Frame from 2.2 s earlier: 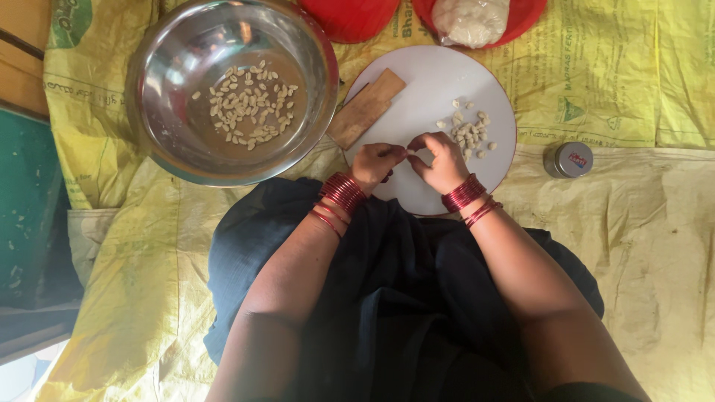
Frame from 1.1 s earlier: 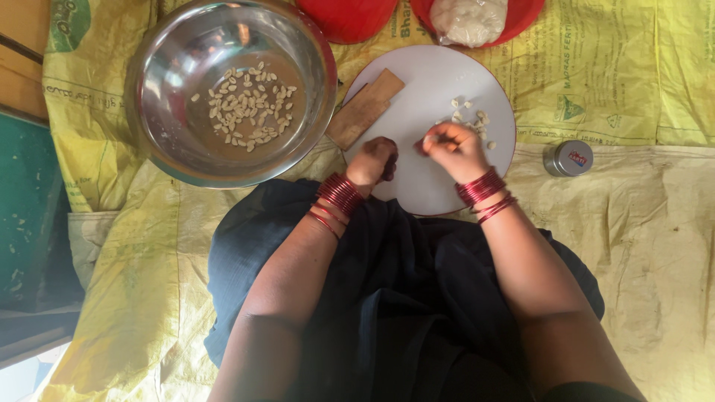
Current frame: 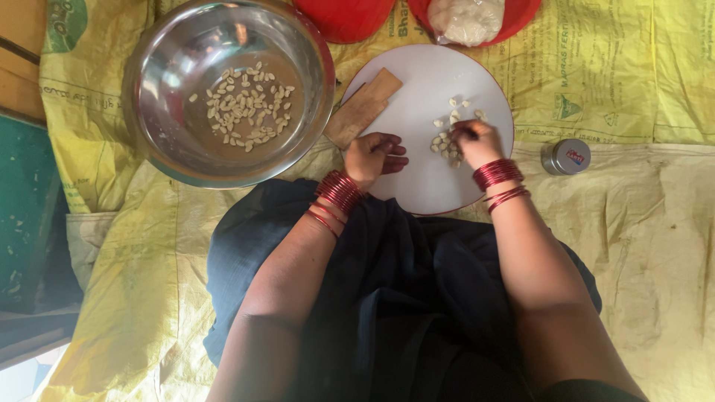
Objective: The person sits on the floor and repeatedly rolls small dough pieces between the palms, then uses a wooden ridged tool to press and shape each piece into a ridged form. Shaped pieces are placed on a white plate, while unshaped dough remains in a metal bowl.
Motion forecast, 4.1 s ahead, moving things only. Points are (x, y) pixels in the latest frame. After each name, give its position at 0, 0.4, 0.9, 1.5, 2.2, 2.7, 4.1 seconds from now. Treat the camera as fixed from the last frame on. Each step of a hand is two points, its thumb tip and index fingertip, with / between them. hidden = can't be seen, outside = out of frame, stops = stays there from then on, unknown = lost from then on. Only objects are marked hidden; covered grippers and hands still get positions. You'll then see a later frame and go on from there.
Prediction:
ridged wooden paddle: (363, 107) (363, 107) (367, 103) (421, 120) (376, 146) (377, 149) (384, 153)
left hand: (388, 145)/(398, 143) (405, 162)/(420, 143) (366, 146)/(337, 110) (414, 175)/(397, 164) (362, 143)/(360, 134) (369, 142)/(361, 131) (377, 153)/(369, 134)
right hand: (455, 130)/(451, 126) (421, 142)/(412, 148) (421, 156)/(415, 148) (419, 131)/(413, 143) (399, 174)/(399, 146) (415, 153)/(416, 146) (403, 158)/(400, 152)

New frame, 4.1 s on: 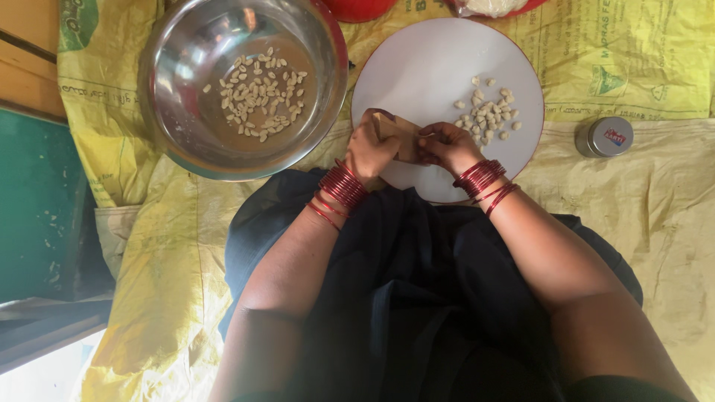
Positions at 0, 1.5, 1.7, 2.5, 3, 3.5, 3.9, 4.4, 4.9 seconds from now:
small dough piece: hidden (415, 143) (415, 141) (416, 141) (418, 144) (424, 146) (424, 131) (418, 118) (418, 118)
right hand: (423, 141)/(420, 135) (420, 143)/(416, 138) (420, 142)/(417, 138) (418, 142)/(422, 149) (420, 142)/(424, 149) (427, 145)/(428, 147) (437, 137)/(431, 125) (473, 115)/(467, 111) (448, 146)/(450, 140)

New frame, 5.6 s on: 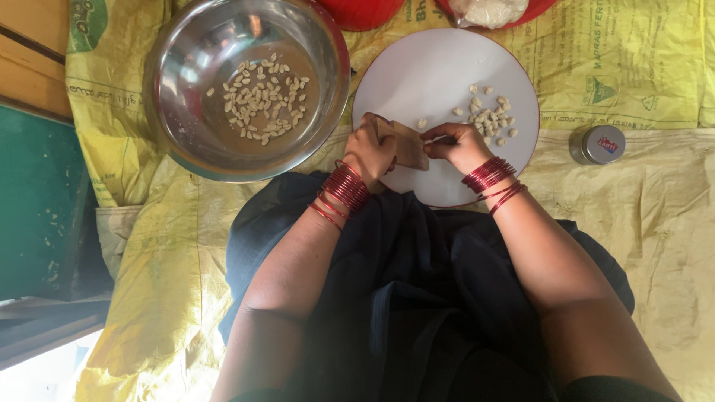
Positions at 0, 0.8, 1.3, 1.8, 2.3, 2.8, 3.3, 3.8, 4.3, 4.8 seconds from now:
small dough piece: hidden (412, 146) (414, 147) (417, 149) (422, 153) (425, 156) hidden hidden hidden hidden
right hand: (427, 150)/(423, 138) (415, 151)/(415, 144) (417, 149)/(416, 148) (419, 148)/(423, 152) (424, 152)/(426, 154) (428, 155)/(430, 156) (429, 152)/(428, 153) (448, 130)/(443, 126) (481, 112)/(479, 107) (464, 142)/(455, 131)

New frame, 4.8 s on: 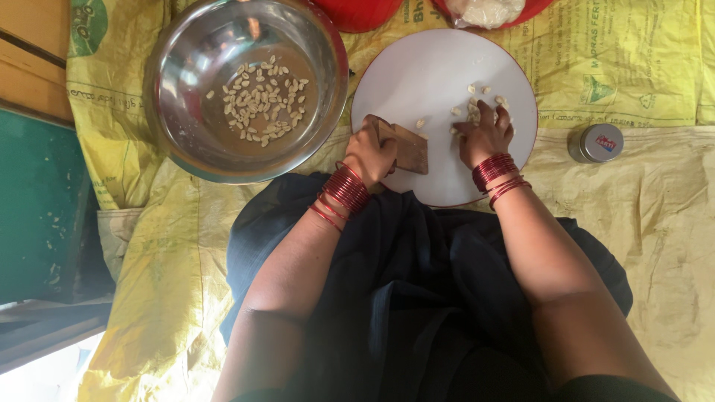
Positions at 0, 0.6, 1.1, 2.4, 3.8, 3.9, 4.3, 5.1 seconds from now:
small dough piece: hidden hidden hidden (410, 148) (421, 152) (423, 152) (428, 151) hidden
right hand: (463, 141)/(454, 130) (445, 158)/(450, 152) (436, 151)/(435, 141) (414, 150)/(412, 146) (422, 151)/(428, 153) (424, 151)/(428, 153) (430, 150)/(430, 148) (455, 117)/(441, 119)

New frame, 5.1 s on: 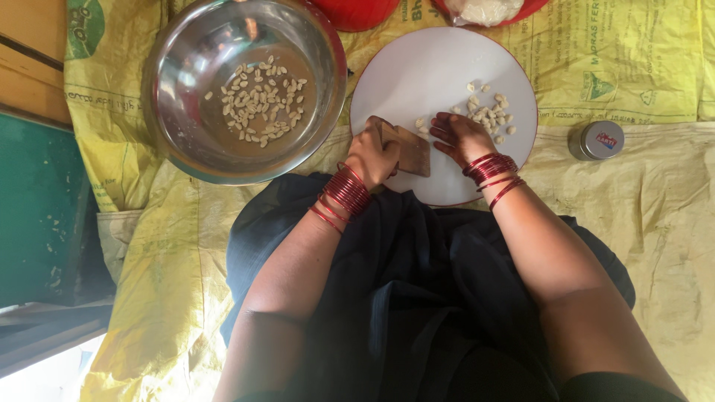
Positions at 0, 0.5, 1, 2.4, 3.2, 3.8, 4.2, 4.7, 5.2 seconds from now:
ridged wooden paddle: (402, 146) (402, 147) (396, 127) (405, 146) stops
small dough piece: hidden hidden hidden (450, 117) (458, 108) stops
left hand: (391, 141)/(382, 127) (391, 142)/(381, 127) (385, 129)/(378, 112) (393, 144)/(389, 129) stops
right hand: (453, 116)/(440, 117) (445, 121)/(439, 109) (445, 121)/(446, 101) (452, 120)/(448, 112) (469, 106)/(463, 100) (467, 108)/(466, 99) (464, 107)/(463, 98) stops

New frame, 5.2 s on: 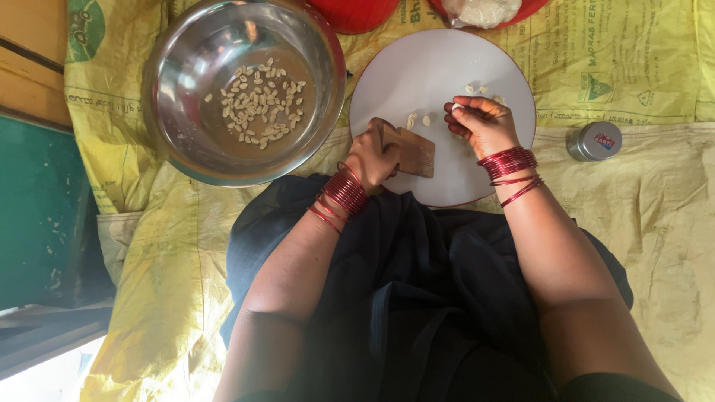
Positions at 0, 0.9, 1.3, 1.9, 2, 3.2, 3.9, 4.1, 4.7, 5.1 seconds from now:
small dough piece: (457, 107) (460, 108) (459, 106) (456, 108) (457, 109) (458, 108) (456, 110) (452, 108) (428, 135) (413, 153)
right hand: (459, 111)/(458, 100) (462, 109)/(463, 97) (461, 108)/(462, 99) (469, 105)/(461, 100) (470, 102)/(460, 101) (463, 109)/(462, 99) (466, 103)/(460, 102) (461, 108)/(458, 103) (425, 153)/(423, 145) (419, 152)/(419, 148)

